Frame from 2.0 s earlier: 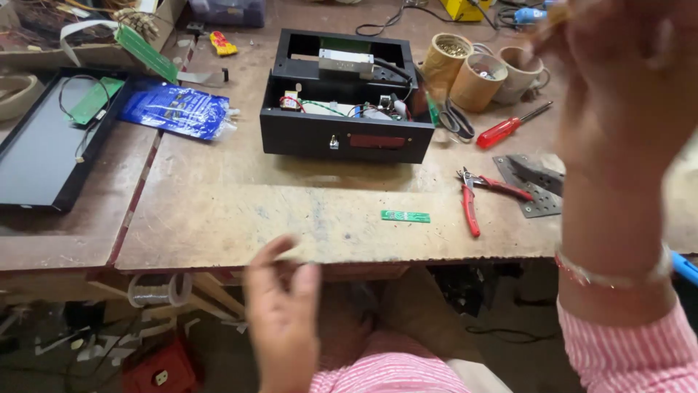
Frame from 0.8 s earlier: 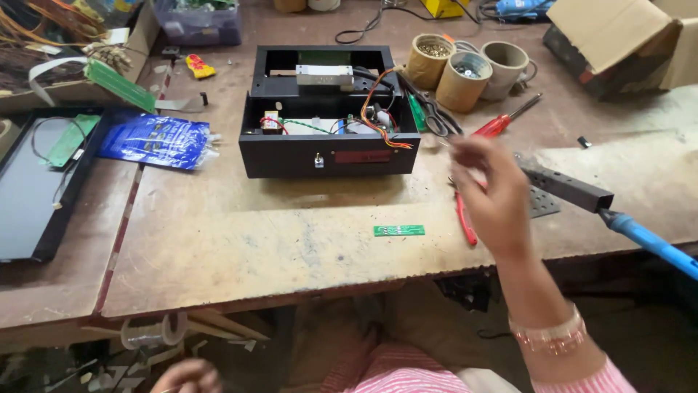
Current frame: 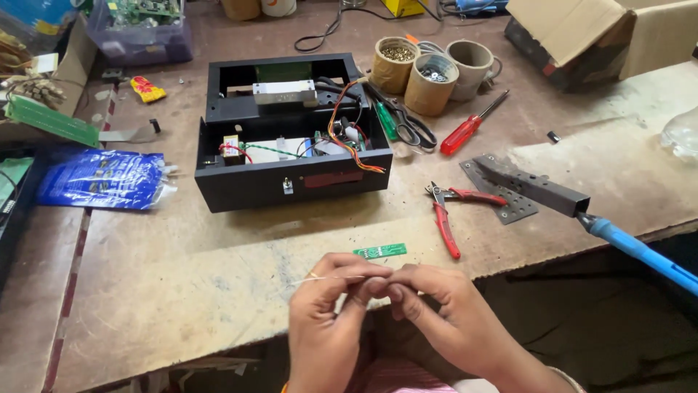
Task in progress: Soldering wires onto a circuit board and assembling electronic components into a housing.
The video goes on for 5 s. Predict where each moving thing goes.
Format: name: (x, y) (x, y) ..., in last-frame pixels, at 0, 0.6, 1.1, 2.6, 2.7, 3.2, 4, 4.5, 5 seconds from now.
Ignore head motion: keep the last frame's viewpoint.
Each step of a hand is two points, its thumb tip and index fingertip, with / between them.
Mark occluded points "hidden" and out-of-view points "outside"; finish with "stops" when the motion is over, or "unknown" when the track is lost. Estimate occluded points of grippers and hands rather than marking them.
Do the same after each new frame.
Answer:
multicolored wire bundle with connector: (333, 131) (333, 131) (327, 122) (344, 151) (344, 149) (355, 150) (369, 154) (371, 154) (377, 158)
thin silver solder wire: (311, 279) (219, 211) (301, 176) (272, 228) (274, 230) (278, 235) (293, 236) (297, 240) (291, 247)
blue-handled soldering iron: (598, 226) (598, 226) (598, 226) (598, 226) (598, 226) (589, 220) (517, 263) (506, 271) (494, 271)
left hand: (383, 283)/(386, 272) (322, 186)/(328, 180) (326, 173)/(330, 175) (364, 202)/(366, 199) (366, 200)/(368, 198) (370, 206)/(372, 203) (383, 216)/(383, 212) (389, 222)/(388, 217) (392, 224)/(389, 220)
right hand: (398, 295)/(384, 290) (414, 239)/(404, 230) (361, 175)/(360, 166) (403, 234)/(409, 208) (449, 258)/(457, 234) (588, 233)/(610, 228) (547, 269)/(538, 264) (533, 268)/(520, 274) (522, 270)/(508, 277)

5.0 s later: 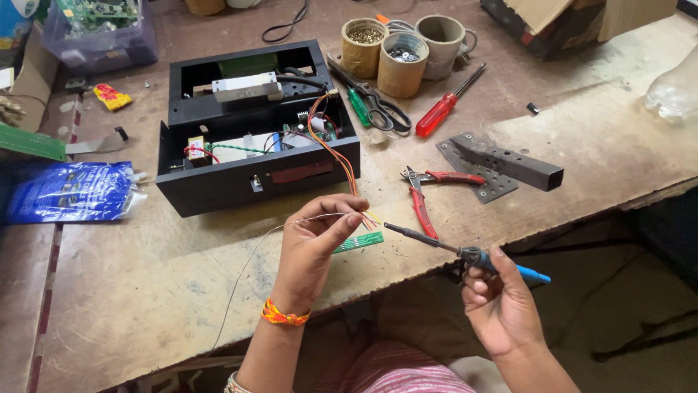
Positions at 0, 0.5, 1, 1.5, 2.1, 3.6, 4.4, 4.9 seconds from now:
left hand: (355, 219)/(352, 215) (357, 222)/(354, 219) (357, 223)/(356, 220) (355, 224)/(350, 222) (357, 227)/(355, 221) (357, 228)/(356, 225) stops

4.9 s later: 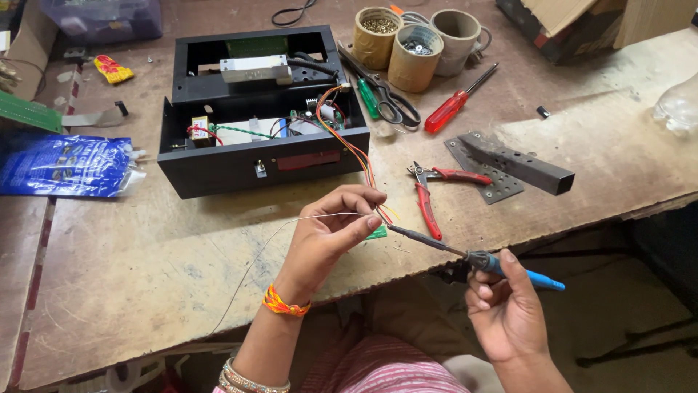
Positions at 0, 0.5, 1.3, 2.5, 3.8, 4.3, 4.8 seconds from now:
multicolored wire bundle with connector: (352, 147) (353, 150) (353, 153) (336, 181) (225, 234) (257, 205) (251, 215)
blue-handled soldering iron: (481, 260) (488, 260) (486, 261) (607, 252) (515, 190) (463, 182) (372, 198)
left hand: (375, 221)/(373, 220) (375, 222)/(372, 221) (377, 226)/(375, 224) (201, 299)/(206, 286) (288, 238)/(291, 226) (328, 234)/(328, 222) (325, 249)/(332, 228)
right hand: (507, 257)/(499, 263) (516, 258)/(505, 265) (513, 258)/(502, 267) (644, 259)/(611, 264) (554, 225)/(541, 200) (475, 224)/(476, 206) (357, 237)/(366, 223)

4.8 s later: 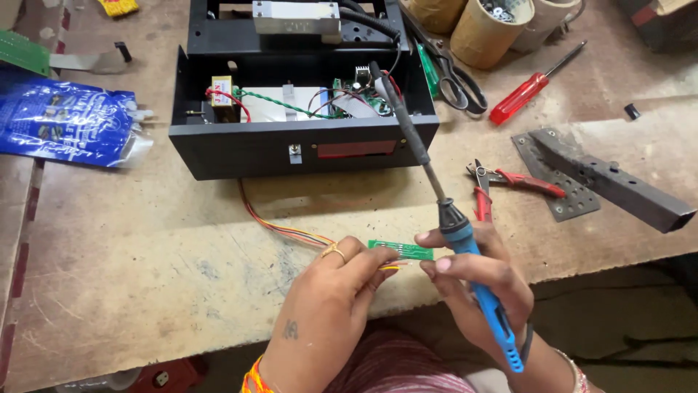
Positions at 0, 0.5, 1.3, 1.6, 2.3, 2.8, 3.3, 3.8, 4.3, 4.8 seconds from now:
multicolored wire bundle with connector: (294, 233) (301, 246) (299, 240) (297, 243) (285, 215) (286, 212) (281, 206) (280, 205) (281, 208) (276, 217)
blue-handled soldering iron: (454, 224) (443, 226) (496, 246) (428, 232) (541, 234) (551, 269) (576, 255) (560, 253) (579, 258) (551, 257)
left hand: (381, 278)/(392, 253) (394, 279)/(397, 255) (372, 262)/(369, 253) (383, 278)/(377, 264) (361, 251)/(357, 243) (362, 254)/(354, 239) (358, 251)/(353, 235) (358, 251)/(352, 236) (357, 253)/(351, 237) (356, 254)/(348, 244)
right hand: (424, 267)/(449, 261) (421, 263)/(438, 259) (503, 285)/(513, 273) (403, 275)/(429, 264) (544, 273)/(560, 244) (590, 275)/(584, 269) (606, 266)/(599, 250) (604, 258)/(591, 253) (612, 271)/(614, 261) (594, 261)/(588, 260)

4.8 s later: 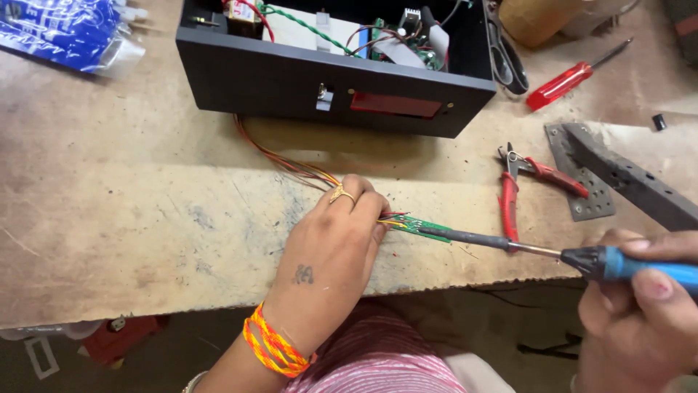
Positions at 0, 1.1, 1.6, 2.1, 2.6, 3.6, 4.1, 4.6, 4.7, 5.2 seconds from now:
blue-handled soldering iron: (595, 263) (559, 234) (554, 233) (593, 238) (565, 236) (576, 236) (611, 236) (619, 234) (618, 235) (606, 239)
left hand: (385, 228)/(379, 216) (388, 222)/(381, 208) (383, 221)/(380, 209) (379, 222)/(380, 208) (377, 223)/(380, 209) (381, 222)/(379, 209) (380, 212)/(374, 200) (386, 207)/(378, 204) (386, 210)/(380, 200) (392, 213)/(386, 205)
right hand: (650, 276)/(637, 272) (603, 239)/(595, 241) (599, 239)/(595, 239) (638, 248)/(619, 249) (610, 242)/(599, 243) (603, 243)/(604, 244) (664, 248)/(638, 245) (670, 249)/(646, 248) (670, 249)/(646, 248) (655, 251)/(632, 249)

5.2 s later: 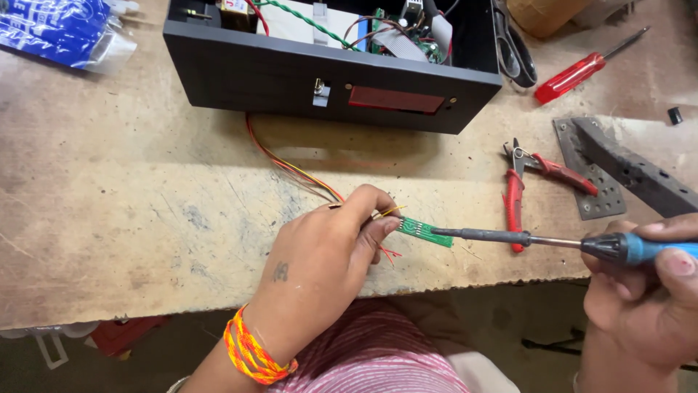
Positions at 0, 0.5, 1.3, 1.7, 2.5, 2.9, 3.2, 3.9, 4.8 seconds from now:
multicolored wire bundle with connector: (310, 181) (309, 174) (306, 173) (306, 172) (308, 171) (306, 172) (310, 175) (322, 174) (301, 162)
blue-handled soldering iron: (617, 248) (566, 241) (587, 249) (563, 244) (595, 248) (618, 242) (664, 269) outside (573, 262)
left hand: (390, 222)/(384, 214) (381, 230)/(385, 218) (382, 231)/(373, 223) (381, 231)/(371, 224) (385, 232)/(374, 223) (383, 233)/(375, 224) (375, 230)/(373, 223) (386, 224)/(373, 214) (368, 220)/(368, 210)
right hand: (670, 263)/(645, 259) (618, 251)/(607, 256) (626, 246)/(622, 253) (612, 256)/(605, 256) (643, 256)/(625, 256) (675, 247)/(647, 238) outside/(672, 291) outside (622, 276)/(606, 271)

